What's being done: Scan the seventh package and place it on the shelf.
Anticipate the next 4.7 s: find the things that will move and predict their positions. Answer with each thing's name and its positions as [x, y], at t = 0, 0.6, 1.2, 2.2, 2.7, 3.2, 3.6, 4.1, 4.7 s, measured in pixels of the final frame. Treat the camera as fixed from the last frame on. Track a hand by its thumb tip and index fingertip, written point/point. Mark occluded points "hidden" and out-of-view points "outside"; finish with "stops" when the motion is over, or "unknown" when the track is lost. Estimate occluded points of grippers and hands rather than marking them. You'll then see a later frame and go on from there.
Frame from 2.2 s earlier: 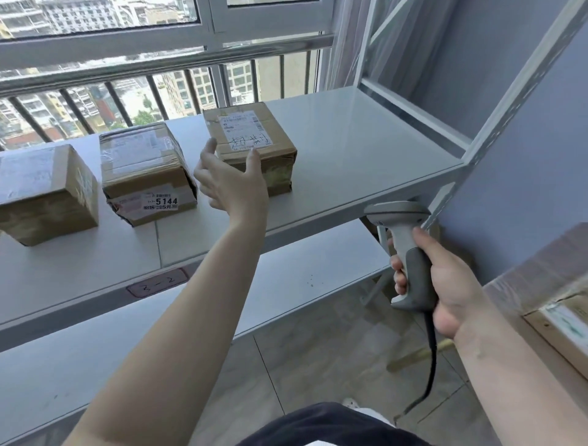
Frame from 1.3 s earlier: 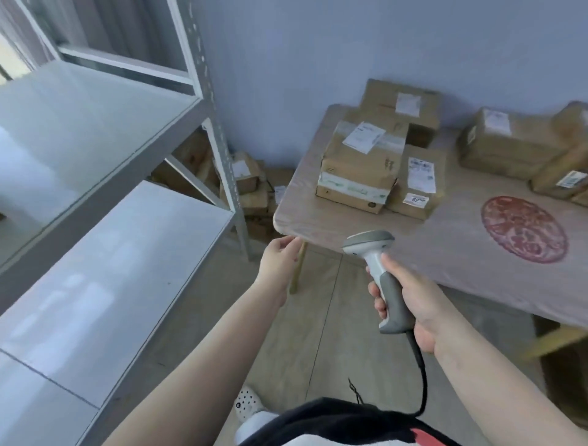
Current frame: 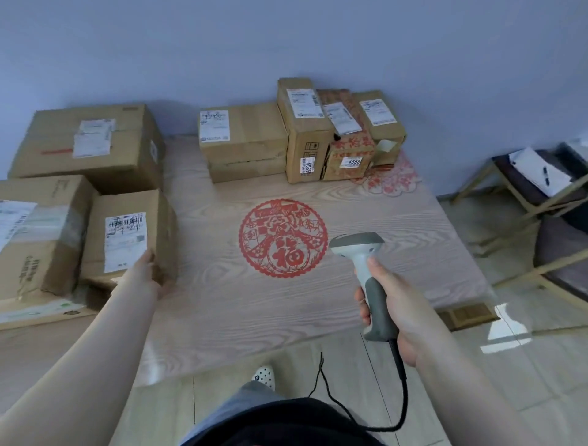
grey handheld barcode scanner: [367, 276] [394, 224] [364, 218] [434, 205] [424, 209] [405, 220] [366, 262] outside outside
small brown box with 69 sticker: [129, 239] [171, 219] [193, 220] [313, 224] [310, 225] [290, 234] [226, 301] outside outside
left hand: [159, 246]/[166, 248] [191, 238]/[128, 255] [198, 237]/[153, 233] [347, 246]/[311, 256] [348, 248]/[312, 258] [327, 258]/[300, 269] [272, 338]/[241, 344] outside unknown
right hand: [366, 257]/[358, 282] [389, 207]/[387, 230] [359, 202]/[354, 224] [425, 188]/[429, 218] [416, 194]/[415, 216] [403, 203]/[387, 225] [354, 246]/[357, 271] outside outside

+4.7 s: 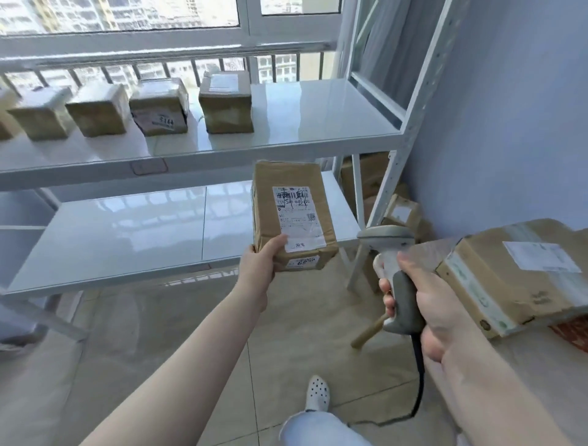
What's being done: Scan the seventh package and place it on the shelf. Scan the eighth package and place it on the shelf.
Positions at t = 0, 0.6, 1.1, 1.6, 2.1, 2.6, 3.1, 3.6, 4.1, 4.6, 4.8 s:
grey handheld barcode scanner: [394, 270] [394, 168] [364, 142] [361, 138] [390, 178] [482, 291] outside hidden hidden hidden hidden
small brown box with 69 sticker: [293, 214] [310, 112] [301, 94] [300, 98] [297, 99] [297, 99] hidden hidden hidden hidden hidden
left hand: [287, 238]/[278, 243] [304, 117]/[297, 129] [294, 81]/[290, 101] [295, 76]/[292, 99] [321, 144]/[314, 152] [384, 246]/[385, 255] [513, 404]/[514, 418] outside unknown
right hand: [396, 249]/[384, 278] [395, 152]/[385, 167] [366, 130]/[358, 146] [363, 124]/[354, 139] [392, 163]/[383, 177] [494, 273]/[465, 281] outside unknown

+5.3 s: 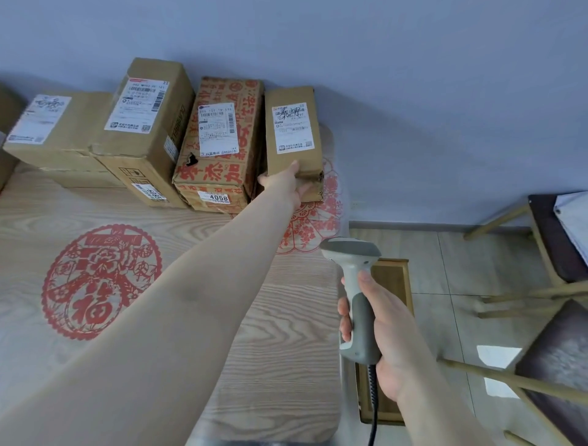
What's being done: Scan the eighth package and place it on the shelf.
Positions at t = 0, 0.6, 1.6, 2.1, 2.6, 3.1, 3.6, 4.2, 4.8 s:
grey handheld barcode scanner: [356, 290] [374, 297] outside outside [231, 443] [165, 440] outside outside outside
narrow brown box with scribbled label: [293, 141] [303, 174] [162, 323] [202, 304] [223, 310] [196, 326] [174, 335] [141, 347] outside
left hand: [303, 163]/[278, 170] [296, 220]/[273, 213] [146, 381]/[136, 362] [197, 364]/[157, 342] [208, 368]/[172, 336] [183, 407]/[159, 351] [155, 427]/[138, 360] [112, 437]/[106, 368] outside
right hand: [357, 270]/[337, 288] [377, 270]/[359, 284] outside outside [228, 419]/[214, 418] [153, 416]/[154, 428] [97, 433]/[104, 445] outside outside

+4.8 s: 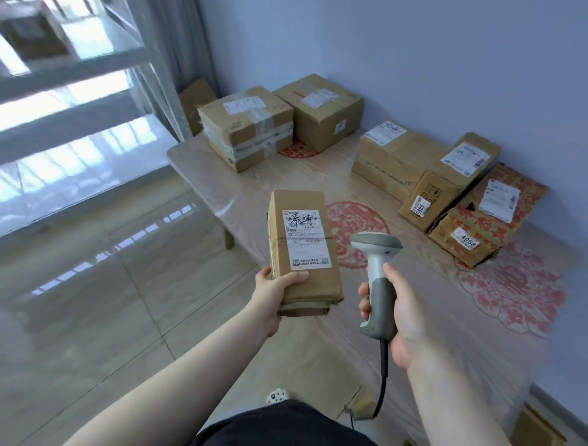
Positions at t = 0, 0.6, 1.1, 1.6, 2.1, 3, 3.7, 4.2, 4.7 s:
grey handheld barcode scanner: [378, 278] [223, 210] [49, 113] [72, 64] [99, 38] [93, 21] [91, 25] [66, 29] [62, 32]
small brown box with 69 sticker: [35, 35] [35, 35] [35, 35] [35, 35] [35, 35] [35, 35] [35, 35] [18, 17] outside
narrow brown box with scribbled label: [304, 250] [127, 213] outside [0, 57] [39, 14] outside stops
left hand: [307, 277]/[278, 267] [128, 228]/[129, 235] outside [11, 68]/[18, 81] [44, 23]/[51, 35] outside outside [24, 19]/[1, 5] outside
right hand: [381, 262]/[363, 286] [220, 199]/[214, 226] [48, 98]/[42, 129] [69, 53]/[67, 68] [100, 33]/[93, 41] [93, 17]/[87, 26] [91, 21]/[85, 30] [66, 23]/[61, 35] [61, 26]/[57, 37]

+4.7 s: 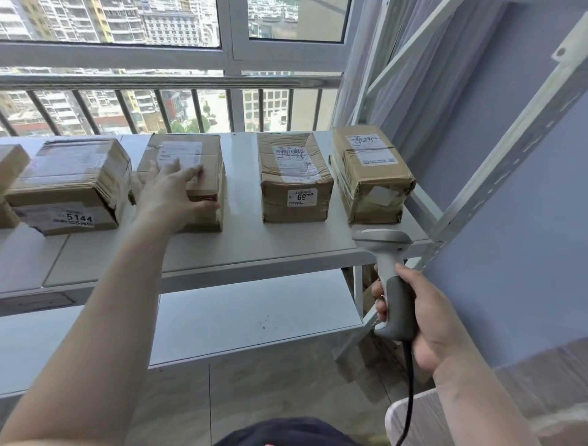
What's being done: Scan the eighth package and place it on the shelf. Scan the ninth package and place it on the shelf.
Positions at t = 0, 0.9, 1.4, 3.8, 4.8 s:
grey handheld barcode scanner: [390, 276] [455, 368] hidden hidden hidden
wide taped brown box with white label: [182, 180] [188, 191] stops
left hand: [219, 201]/[197, 165] [360, 243]/[362, 234] outside unknown
right hand: [392, 264]/[376, 280] [459, 352]/[437, 364] unknown

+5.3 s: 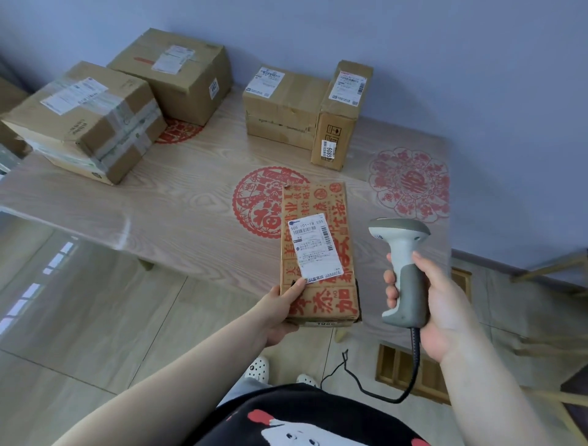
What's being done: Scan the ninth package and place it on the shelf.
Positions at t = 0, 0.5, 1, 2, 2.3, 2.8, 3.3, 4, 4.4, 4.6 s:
grey handheld barcode scanner: [404, 265] [368, 233] [354, 246] outside outside hidden hidden hidden hidden hidden
red-printed cardboard box 4068: [318, 253] [311, 212] [305, 228] hidden hidden hidden hidden hidden hidden hidden
left hand: [306, 281]/[300, 286] [307, 247]/[289, 237] [298, 254]/[280, 244] outside outside unknown
right hand: [407, 250]/[384, 255] [366, 217]/[353, 238] [354, 235]/[352, 257] outside outside unknown

